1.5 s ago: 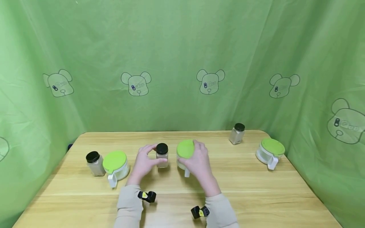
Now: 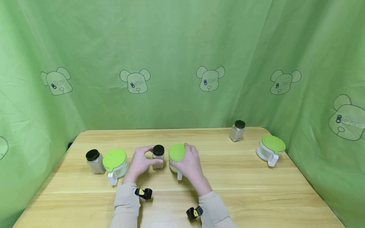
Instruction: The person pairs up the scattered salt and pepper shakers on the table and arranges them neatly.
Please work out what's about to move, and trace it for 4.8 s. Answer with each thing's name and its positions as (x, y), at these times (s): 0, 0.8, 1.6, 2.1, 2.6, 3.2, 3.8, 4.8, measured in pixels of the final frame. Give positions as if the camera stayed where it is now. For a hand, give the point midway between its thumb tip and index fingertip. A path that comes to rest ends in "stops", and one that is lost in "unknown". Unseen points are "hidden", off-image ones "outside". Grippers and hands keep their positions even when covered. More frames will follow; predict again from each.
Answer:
seasoning pot with green lid: (179, 158) (176, 159) (173, 159) stops
left hand: (168, 153) (165, 153) (163, 153) (162, 153) (162, 153) (163, 149) (170, 145) (192, 154)
right hand: (187, 151) (184, 153) (181, 153) (180, 152) (180, 152) (181, 145) (191, 141) (212, 145)

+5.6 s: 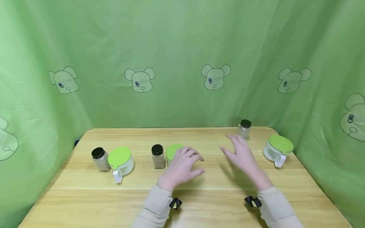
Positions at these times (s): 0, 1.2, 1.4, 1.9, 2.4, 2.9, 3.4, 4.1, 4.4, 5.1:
left hand: (213, 164) (233, 169) (235, 165) (238, 154) (238, 144) (246, 138) (247, 132) (247, 128) (248, 126) (252, 125)
right hand: (232, 140) (261, 131) (268, 130) (281, 130) (287, 133) (290, 138) (290, 142) (288, 143) stops

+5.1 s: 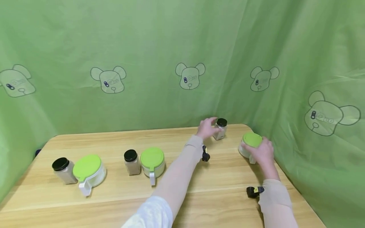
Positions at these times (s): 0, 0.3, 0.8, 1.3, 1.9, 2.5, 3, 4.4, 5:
right hand: (261, 140) (261, 140) (261, 140) (261, 140) (261, 140) (261, 141) (262, 140) (256, 137) (253, 137)

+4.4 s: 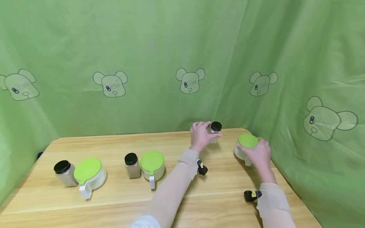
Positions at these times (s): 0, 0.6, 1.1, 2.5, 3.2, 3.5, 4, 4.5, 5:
glass shaker with black lid: (214, 132) (212, 133) (212, 135) (205, 143) (203, 147) (202, 149) (201, 153) (201, 156) (202, 158)
seasoning pot with green lid: (246, 148) (242, 147) (243, 149) (239, 151) (235, 151) (233, 152) (229, 153) (225, 155) (222, 158)
left hand: (224, 128) (222, 129) (222, 131) (215, 138) (213, 142) (212, 144) (211, 148) (211, 151) (212, 153)
right hand: (256, 141) (252, 141) (253, 143) (247, 144) (243, 145) (242, 146) (237, 147) (234, 148) (230, 151)

